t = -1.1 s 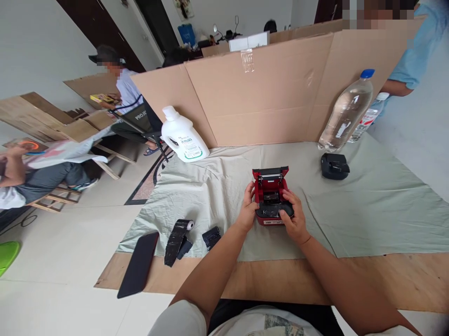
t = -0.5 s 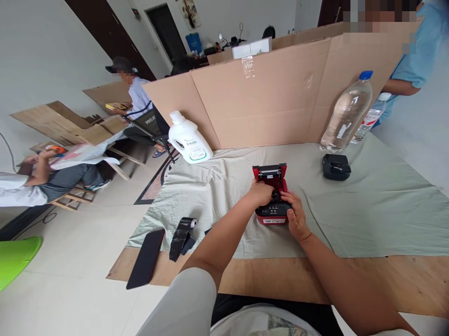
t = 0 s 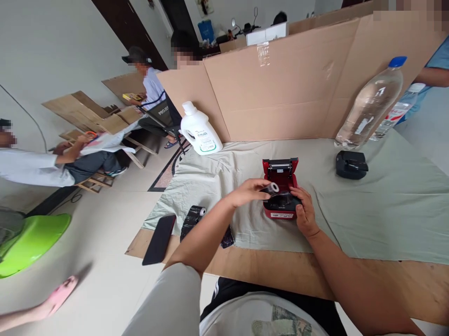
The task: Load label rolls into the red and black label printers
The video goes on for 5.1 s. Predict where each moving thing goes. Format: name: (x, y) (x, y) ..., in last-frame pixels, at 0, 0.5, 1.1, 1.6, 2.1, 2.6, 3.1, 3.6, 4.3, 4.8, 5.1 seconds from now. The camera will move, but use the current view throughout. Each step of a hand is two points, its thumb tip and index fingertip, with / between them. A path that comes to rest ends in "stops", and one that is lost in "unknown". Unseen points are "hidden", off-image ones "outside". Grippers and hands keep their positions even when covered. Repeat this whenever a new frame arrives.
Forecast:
red and black label printer: (281, 193) (280, 192) (280, 191) (281, 190) (279, 190) (280, 190) (281, 190) (281, 191) (281, 192) (283, 188) (255, 172)
black label roll with long tail: (272, 189) (203, 236) (206, 234) stops
small black label roll: (227, 238) (227, 238) (235, 225) (284, 189) (284, 190) (283, 190) (281, 191) hidden hidden hidden hidden
left hand: (269, 198)/(273, 190) (202, 229)/(208, 223) (234, 222)/(237, 214) (280, 192)/(283, 184) (283, 192)/(283, 189) (283, 192)/(283, 188) (275, 170)/(274, 159) (274, 204)/(274, 190) (263, 198)/(261, 186) (265, 191)/(266, 180) (240, 169)/(244, 168)
right hand: (298, 205)/(290, 193) (297, 204)/(290, 194) (296, 203)/(290, 193) (283, 211)/(287, 199) (282, 211)/(281, 201) (282, 211)/(281, 201) (283, 209)/(283, 201) (280, 210)/(285, 195) (282, 211)/(292, 190) (298, 206)/(298, 184) (286, 210)/(292, 188)

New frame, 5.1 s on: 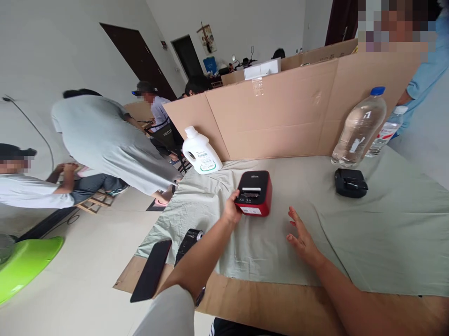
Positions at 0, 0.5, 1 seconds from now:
red and black label printer: (255, 192) (213, 173) hidden
left hand: (239, 189)/(243, 188) (203, 166)/(209, 167) unknown
right hand: (288, 234)/(292, 209) (281, 232)/(285, 212) (307, 194)/(312, 185)

